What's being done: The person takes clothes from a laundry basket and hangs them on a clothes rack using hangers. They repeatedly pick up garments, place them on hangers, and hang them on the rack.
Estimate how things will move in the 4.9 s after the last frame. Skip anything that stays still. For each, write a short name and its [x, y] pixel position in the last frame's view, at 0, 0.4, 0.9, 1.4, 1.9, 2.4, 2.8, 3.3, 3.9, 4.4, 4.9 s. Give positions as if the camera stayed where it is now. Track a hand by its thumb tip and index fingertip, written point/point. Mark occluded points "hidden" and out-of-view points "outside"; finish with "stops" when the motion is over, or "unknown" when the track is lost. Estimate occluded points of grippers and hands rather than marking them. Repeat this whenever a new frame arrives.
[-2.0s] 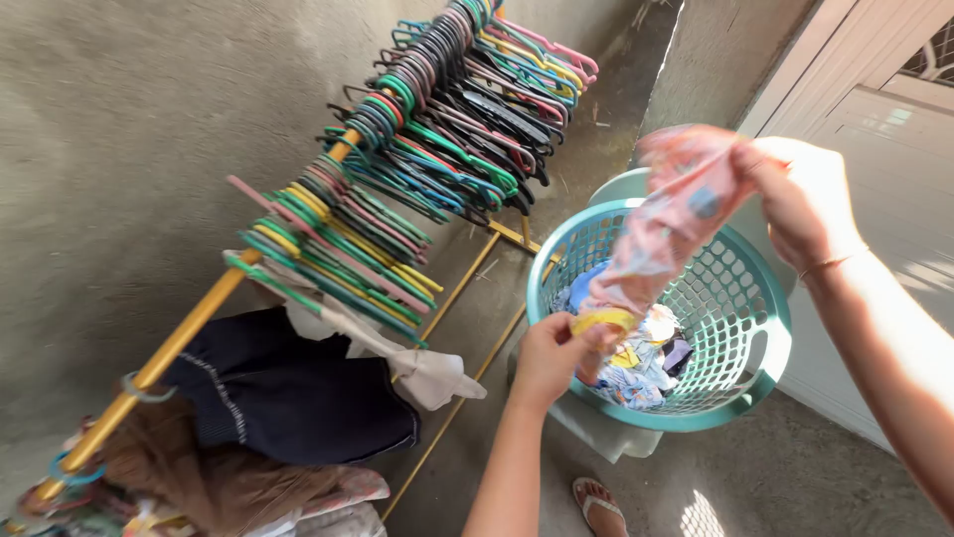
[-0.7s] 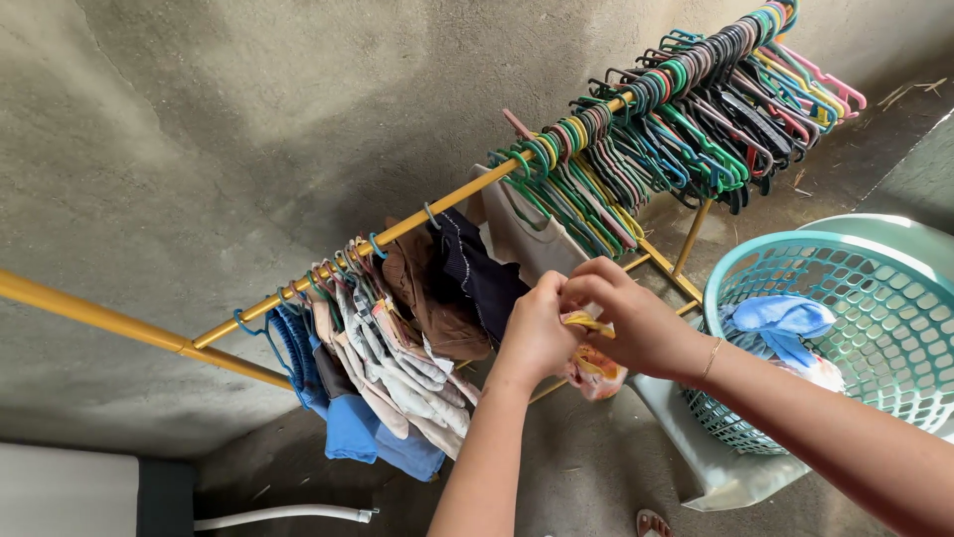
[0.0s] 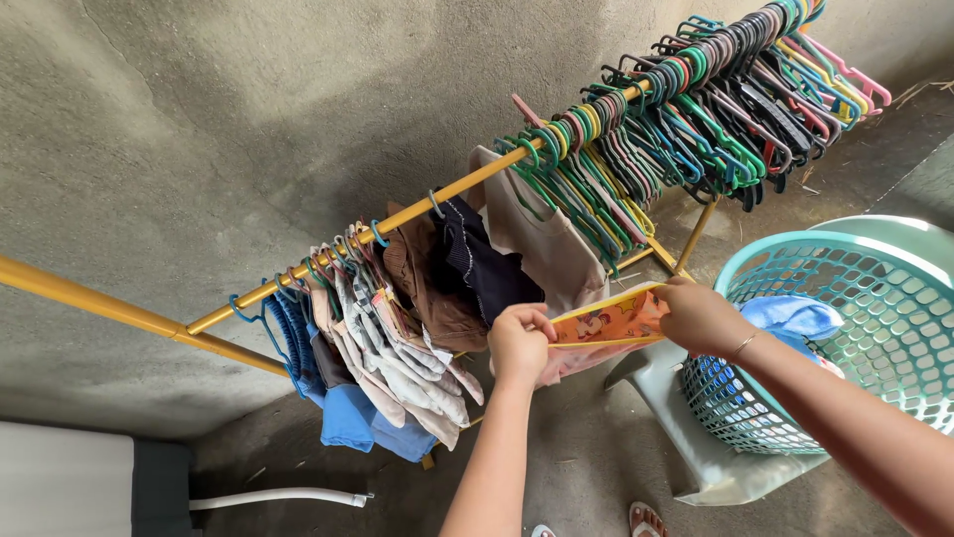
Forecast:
pink patterned shorts with yellow waistband: [599, 331] [603, 349] [598, 347] [560, 312] [563, 317] [570, 326] [563, 334] [594, 344] [641, 326] [635, 272] [630, 268]
green plastic hanger: hidden hidden hidden [643, 152] [654, 167] [686, 227] [698, 224] [706, 196] [712, 192] [703, 182] [700, 169]
dark teal plastic hanger: hidden hidden hidden hidden hidden hidden hidden hidden [639, 168] [624, 158] [616, 156]
left hand: [542, 338]/[552, 331] [546, 335]/[556, 308] [557, 323]/[560, 298] [545, 301]/[538, 290] [546, 307]/[540, 299] [548, 304]/[541, 294] [544, 312]/[537, 300] [567, 311]/[573, 306] [663, 212]/[635, 216] [629, 180]/[631, 204] [614, 179]/[625, 190]
right hand: [670, 317]/[653, 301] [648, 354]/[616, 319] [641, 254]/[643, 250] [656, 174]/[661, 166] [674, 186]/[680, 181] [709, 268]/[719, 265] [721, 266]/[721, 257] [756, 217]/[750, 207] [762, 214]/[748, 209] [757, 193]/[750, 185] [749, 180]/[742, 174]

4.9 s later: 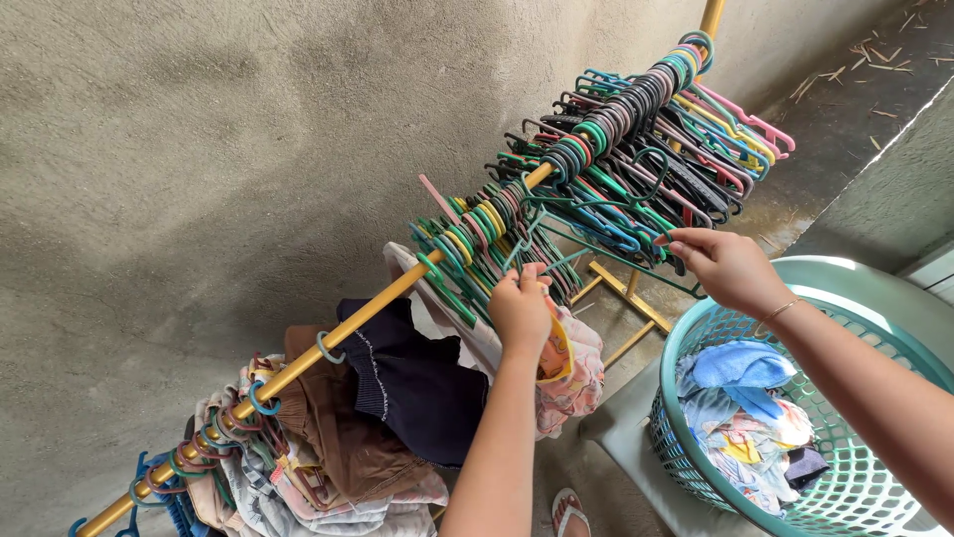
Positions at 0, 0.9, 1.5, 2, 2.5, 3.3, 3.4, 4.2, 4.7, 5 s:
pink patterned shorts with yellow waistband: [566, 365] [554, 371] [601, 349] [623, 305] [646, 333] [688, 431] [686, 442] [659, 451] [655, 419] [663, 346]
green plastic hanger: [622, 239] [612, 241] [619, 225] [659, 218] [668, 227] [723, 249] [726, 254] [766, 212] [752, 230] [759, 230]
dark teal plastic hanger: [529, 239] [535, 241] [564, 223] [614, 211] [654, 218] [710, 280] [712, 281] [748, 315] [639, 251] [605, 248]
left hand: [531, 266]/[546, 273] [534, 272]/[547, 273] [590, 246]/[604, 263] [600, 226]/[611, 237] [638, 270]/[639, 257] [691, 337]/[708, 347] [686, 342]/[700, 355] [674, 364]/[693, 372] [626, 315]/[645, 321] [617, 305]/[635, 304]
right hand: [674, 250]/[666, 240] [653, 283]/[656, 265] [657, 276]/[674, 248] [688, 281]/[708, 257] [707, 296]/[728, 272] [772, 283]/[786, 250] [788, 279]/[796, 242] [807, 251]/[782, 211] [781, 264]/[770, 239] [789, 280]/[776, 252]

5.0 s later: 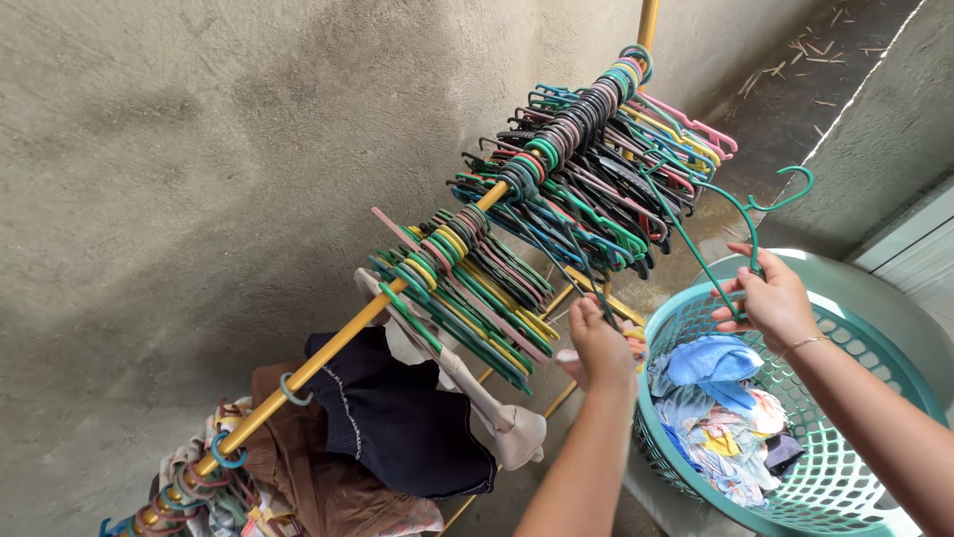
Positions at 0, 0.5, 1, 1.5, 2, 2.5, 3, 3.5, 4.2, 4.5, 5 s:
pink patterned shorts with yellow waistband: [632, 346] [632, 343] [591, 318] [598, 366] [574, 354] [603, 370] [570, 474] [550, 533] [489, 529] outside outside
green plastic hanger: [711, 227] [716, 234] [690, 267] [671, 284] [699, 307] [659, 304] [729, 398] [543, 395] [467, 485] [411, 497] outside
dark teal plastic hanger: [566, 257] [547, 260] [525, 252] [520, 254] [517, 256] [517, 256] [517, 256] [517, 256] hidden hidden hidden
left hand: [585, 310]/[602, 307] [570, 293]/[588, 295] [544, 280]/[557, 277] [541, 282]/[566, 297] [549, 286]/[548, 286] [598, 317]/[594, 315] [539, 421]/[552, 421] [488, 485]/[488, 439] outside/[371, 519] outside outside
right hand: [742, 272]/[729, 246] [745, 282]/[735, 258] [726, 301]/[711, 281] [716, 316]/[689, 308] [747, 343]/[715, 339] [695, 349]/[671, 340] [608, 404]/[599, 414] [554, 463]/[541, 467] [539, 465]/[538, 450] [465, 495]/[462, 474] outside

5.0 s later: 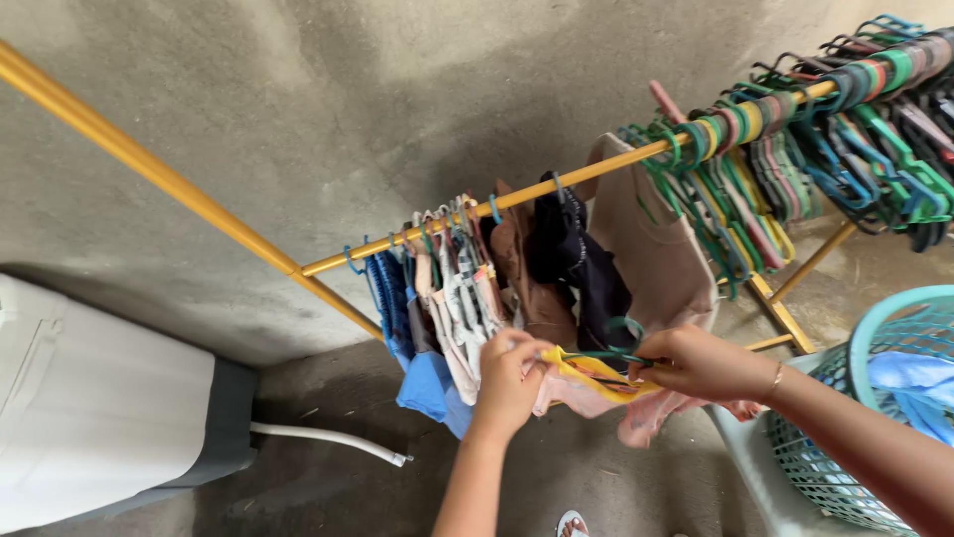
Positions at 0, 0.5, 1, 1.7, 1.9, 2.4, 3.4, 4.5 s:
pink patterned shorts with yellow waistband: [611, 388] [558, 433] [568, 417] [541, 315] [526, 345] [536, 293] [532, 304] [555, 237]
green plastic hanger: [611, 355] [522, 369] [564, 343] [513, 245] [506, 252] [499, 231] [499, 230] [500, 221]
brown shorts on blue hanger: [522, 276] [522, 276] [548, 257] [586, 247] [591, 245] [580, 242] [578, 242] [589, 254]
navy garment on gray hanger: [578, 265] [578, 265] [593, 225] [619, 216] [628, 213] [627, 217] [622, 218] [638, 232]
left hand: [544, 364]/[548, 347] [547, 378]/[547, 363] [582, 376]/[572, 350] [527, 260]/[517, 256] [510, 277]/[503, 272] [508, 243]/[500, 242] [510, 250]/[499, 246] [870, 380]/[876, 378]
right hand: [640, 377]/[645, 372] [547, 297]/[545, 291] [589, 267]/[567, 236] [639, 281]/[617, 253] [649, 274]/[624, 250] [634, 284]/[613, 254] [616, 288]/[601, 254] [931, 469]/[918, 442]

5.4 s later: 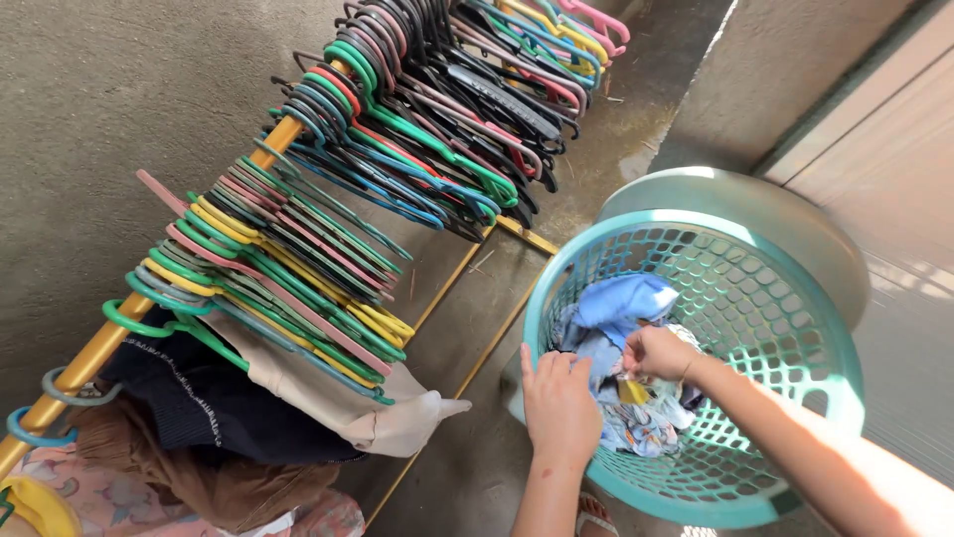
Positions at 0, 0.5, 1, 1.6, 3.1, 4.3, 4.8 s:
pink patterned pants with yellow cuffs: [638, 380] [842, 406] outside outside [470, 527] [404, 536] outside
dark teal plastic hanger: [340, 212] [340, 212] [340, 212] [340, 212] [340, 212] [403, 202] [494, 333]
left hand: [587, 393]/[589, 363] [631, 390]/[634, 379] [498, 522]/[518, 480] outside outside [387, 512]/[399, 485] [396, 517]/[424, 497]
right hand: [632, 376]/[632, 376] [791, 275]/[756, 265] [732, 389]/[668, 348] outside [524, 389]/[492, 349] [425, 208]/[434, 200] [500, 300]/[525, 297]

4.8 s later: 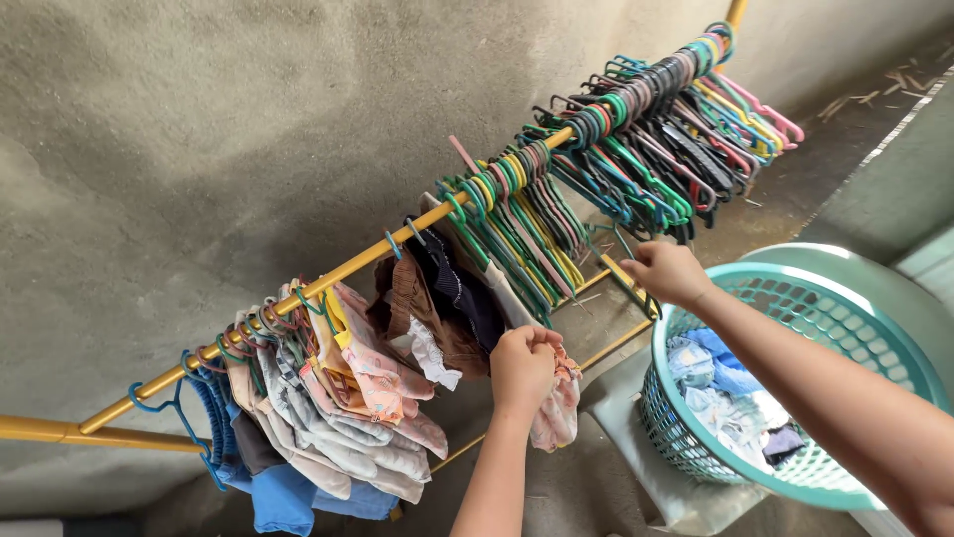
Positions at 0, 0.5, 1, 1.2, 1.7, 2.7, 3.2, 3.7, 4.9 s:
pink patterned pants with yellow cuffs: [556, 397] [559, 441] [549, 444] [522, 433] [518, 412] [446, 450] [367, 374] [354, 356] [389, 358]
dark teal plastic hanger: [626, 265] [706, 280] [563, 344] [531, 364] [490, 381] [376, 364] [325, 310] [327, 319] hidden
left hand: [537, 343]/[556, 340] [569, 336]/[588, 331] [545, 344]/[553, 320] [497, 363]/[510, 334] [434, 382]/[433, 356] [380, 365]/[355, 347] [385, 379]/[350, 364] [382, 368]/[371, 349] [532, 337]/[514, 293]
right hand: [623, 264]/[639, 271] [736, 302]/[731, 292] [583, 346]/[581, 331] [577, 351]/[576, 344] [583, 338]/[559, 322] [431, 376]/[423, 355] [372, 327]/[364, 306] [395, 349]/[392, 311] [566, 341]/[548, 333]

